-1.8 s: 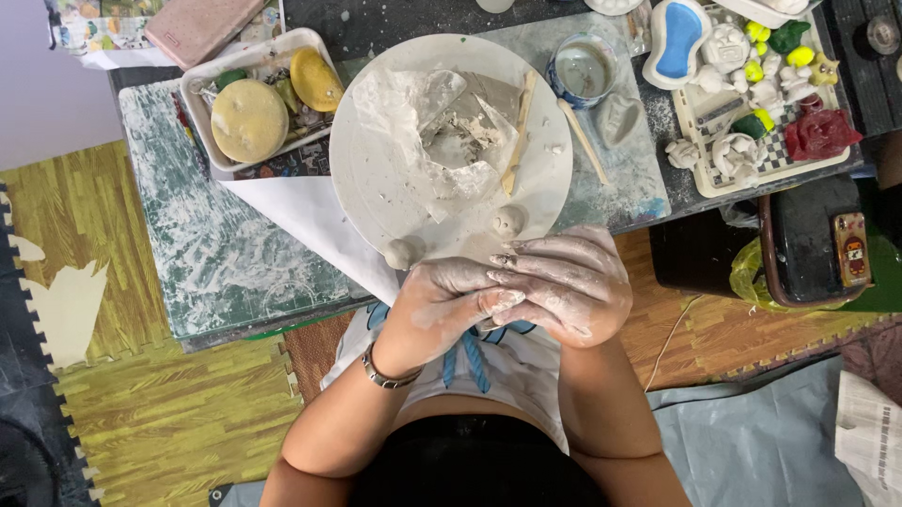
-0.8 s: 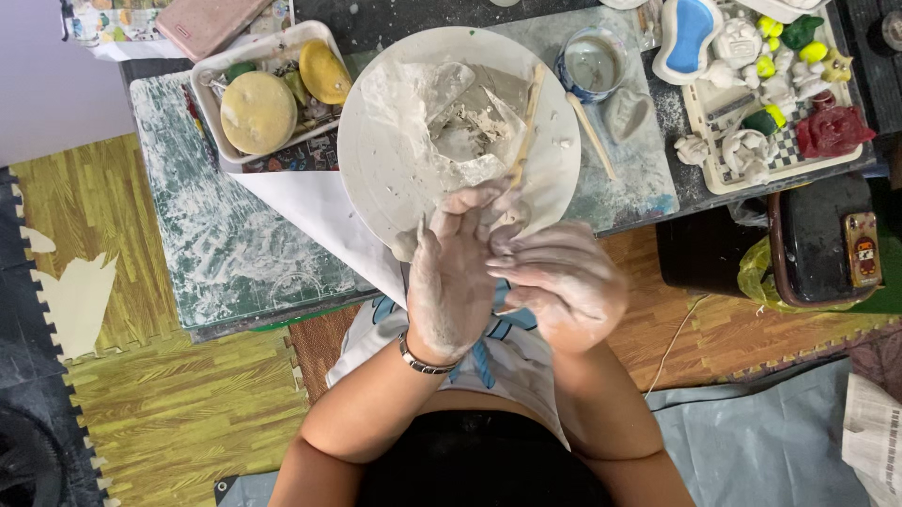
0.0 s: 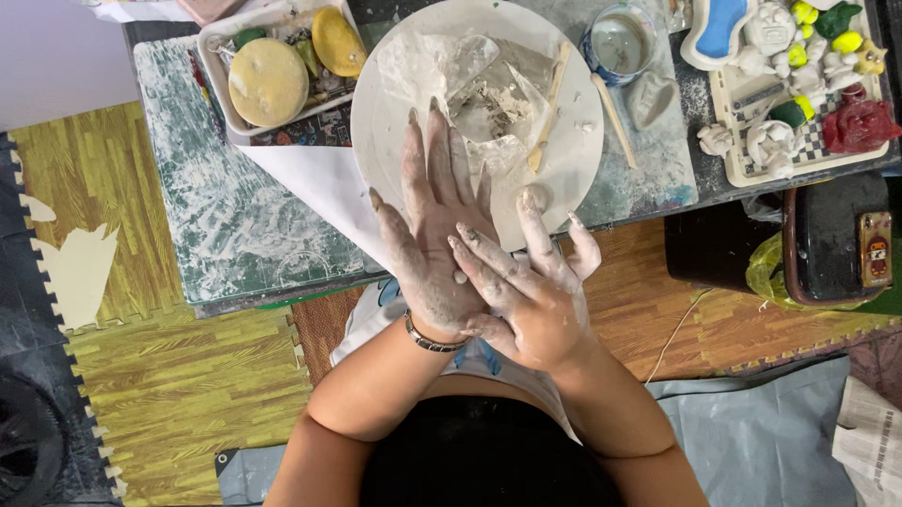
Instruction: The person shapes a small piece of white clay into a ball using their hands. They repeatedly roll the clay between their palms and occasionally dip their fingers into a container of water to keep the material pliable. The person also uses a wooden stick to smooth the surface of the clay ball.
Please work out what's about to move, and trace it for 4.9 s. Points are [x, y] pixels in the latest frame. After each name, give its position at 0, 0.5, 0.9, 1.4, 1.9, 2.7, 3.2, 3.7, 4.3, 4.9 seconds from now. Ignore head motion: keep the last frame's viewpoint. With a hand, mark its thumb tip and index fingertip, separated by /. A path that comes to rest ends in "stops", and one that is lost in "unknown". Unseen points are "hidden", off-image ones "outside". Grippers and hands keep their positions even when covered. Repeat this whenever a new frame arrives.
left hand: [372, 212]/[414, 125] [518, 282]/[538, 177] [481, 264]/[546, 187] [575, 310]/[597, 252] [471, 243]/[500, 267] [452, 246]/[472, 292] [467, 289]/[498, 284] [436, 249]/[482, 258] [425, 272]/[393, 210] [438, 264]/[414, 203]
right hand: [464, 332]/[459, 251] [572, 263]/[590, 151] [538, 292]/[582, 193] [752, 253]/[758, 171] [698, 271]/[598, 218] [555, 298]/[513, 239] [479, 308]/[475, 260] [477, 284]/[486, 257] outside outside

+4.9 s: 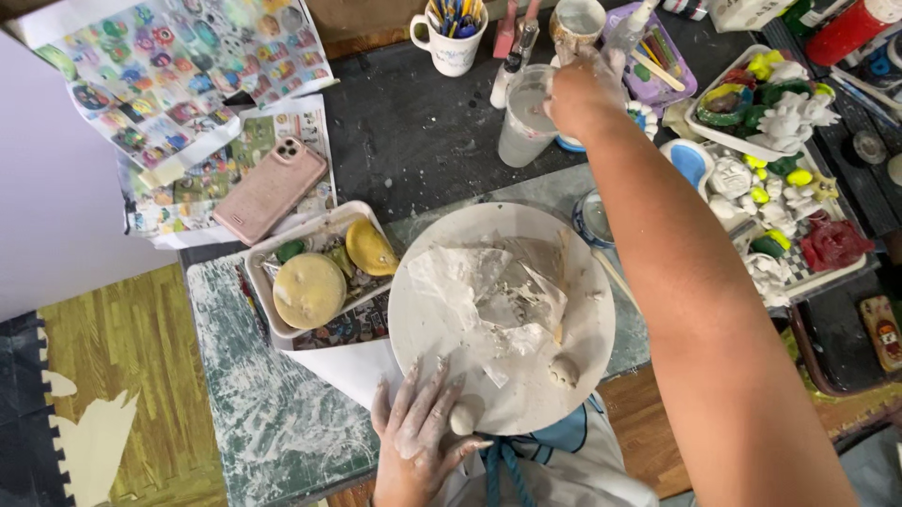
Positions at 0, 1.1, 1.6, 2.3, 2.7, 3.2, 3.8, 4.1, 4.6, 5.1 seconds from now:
smooth white clay ball: [462, 418] [467, 373] [467, 362] [488, 389] [491, 389] [491, 393] [495, 390] [496, 385] stops
left hand: [484, 442]/[451, 383] [484, 405]/[466, 352] [472, 388]/[479, 340] [486, 409]/[501, 384] [491, 408]/[507, 386] [484, 411]/[507, 383] [491, 407]/[507, 389] [491, 404]/[506, 384] [503, 399]/[506, 375] [512, 400]/[508, 371]

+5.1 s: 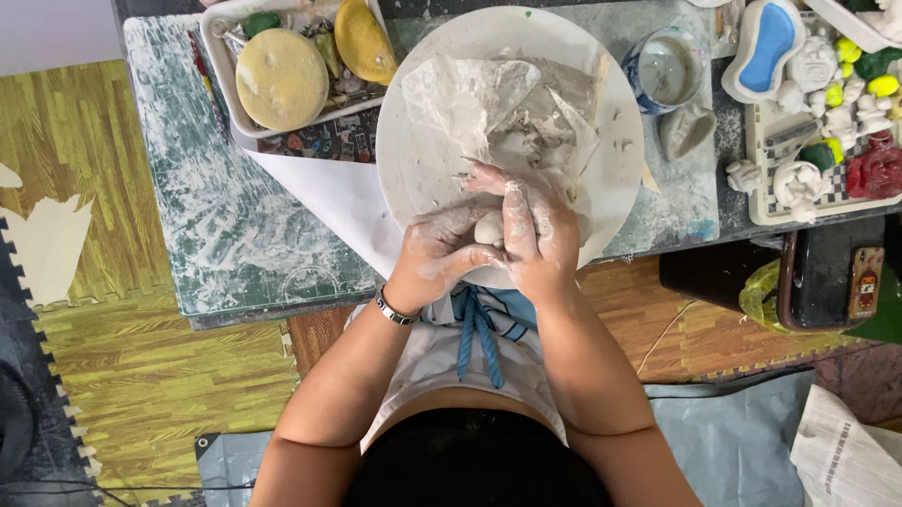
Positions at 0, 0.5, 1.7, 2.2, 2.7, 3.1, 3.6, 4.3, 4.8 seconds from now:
left hand: [497, 251]/[499, 222] [491, 258]/[499, 230] [471, 253]/[499, 240] [492, 240]/[496, 216] [488, 245]/[498, 225] [488, 255]/[499, 236] [503, 266]/[513, 212] [513, 270]/[507, 211] [502, 260]/[509, 220]
right hand: [512, 190]/[482, 171] [513, 201]/[484, 189] [488, 261]/[502, 209] [485, 244]/[493, 207] [502, 243]/[506, 207] [496, 247]/[501, 225] [554, 233]/[533, 185] [528, 232]/[498, 198] [532, 283]/[517, 212]

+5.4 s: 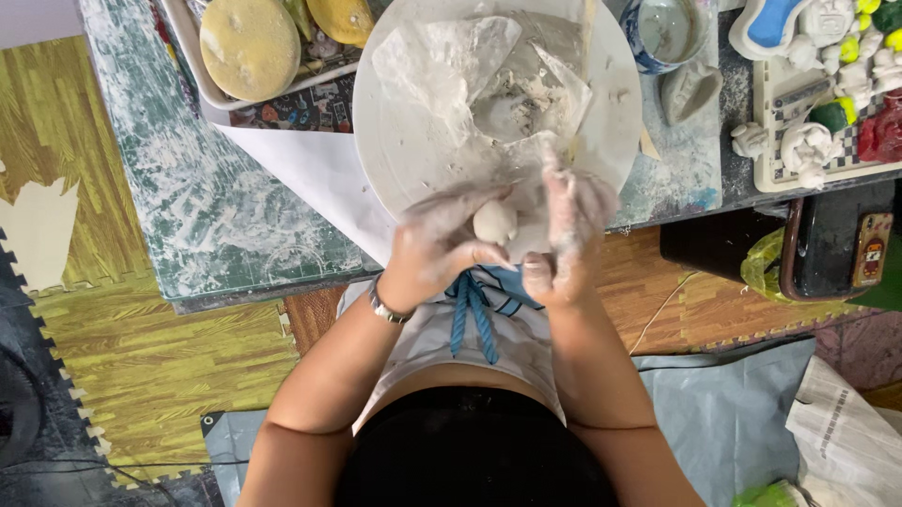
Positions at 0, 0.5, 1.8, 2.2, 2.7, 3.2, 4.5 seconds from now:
smooth white clay ball: [495, 221] [451, 224] [460, 208] [456, 222] [497, 251] [509, 262] [511, 278]
left hand: [501, 260]/[502, 201] [453, 262]/[457, 180] [464, 244]/[452, 184] [472, 255]/[451, 195] [472, 254]/[486, 213] [499, 278]/[495, 225] [503, 299]/[497, 254]
right hand: [536, 252]/[568, 169] [584, 268]/[612, 201] [500, 217]/[500, 198] [514, 233]/[514, 198] [521, 265]/[506, 217] [533, 280]/[518, 218] [527, 311]/[526, 274]

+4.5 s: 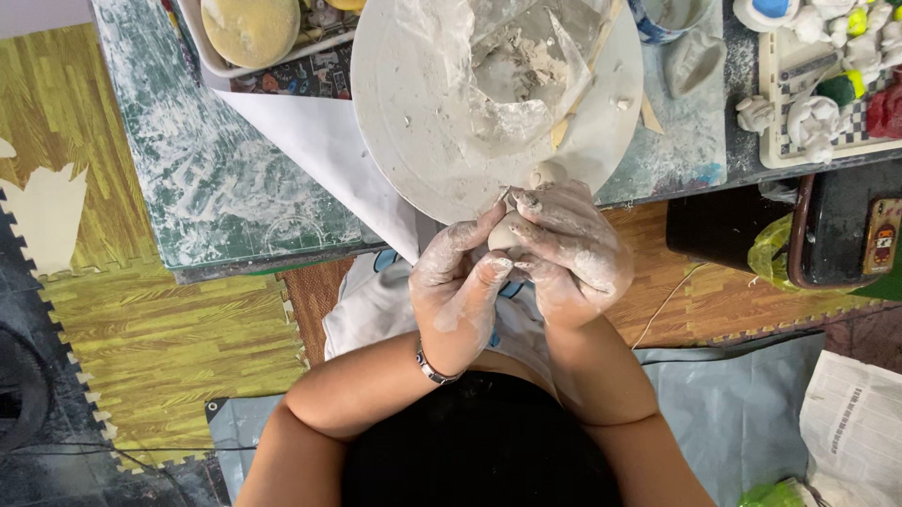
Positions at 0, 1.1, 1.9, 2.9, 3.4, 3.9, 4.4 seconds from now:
smooth white clay ball: [506, 237] [461, 202] [461, 198] hidden hidden hidden hidden
left hand: [499, 262]/[493, 219] [469, 233]/[457, 187] [449, 236]/[425, 153] [492, 146]/[486, 137] [516, 118]/[503, 122] [475, 87]/[474, 84] [496, 117]/[485, 122]
right hand: [521, 265]/[520, 229] [667, 203]/[629, 149] [509, 162]/[492, 138] [535, 146]/[536, 117] [520, 109]/[504, 107] [660, 3]/[590, 53] [509, 95]/[497, 102]

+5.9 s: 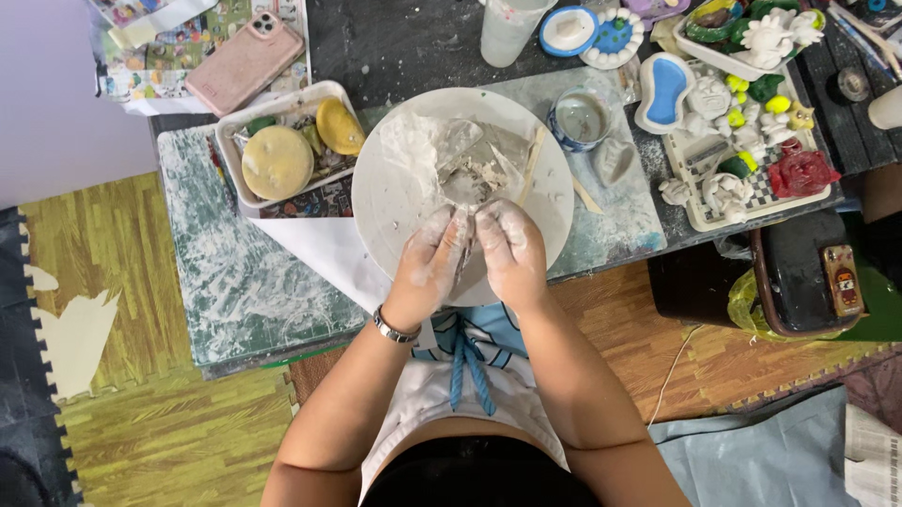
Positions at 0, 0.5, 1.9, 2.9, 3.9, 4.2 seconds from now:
small pinch of white clay: hidden [512, 215] [456, 269] [471, 277] [503, 289] [466, 276]
left hand: [458, 224]/[467, 230] [465, 225]/[456, 196] [462, 275]/[475, 272] [473, 287]/[481, 280] [485, 288]/[488, 275] [466, 275]/[480, 275]
right hand: [487, 214]/[481, 226] [524, 206]/[521, 200] [459, 275]/[458, 259] [469, 297]/[470, 268] [491, 315]/[471, 254] [551, 308]/[541, 211]

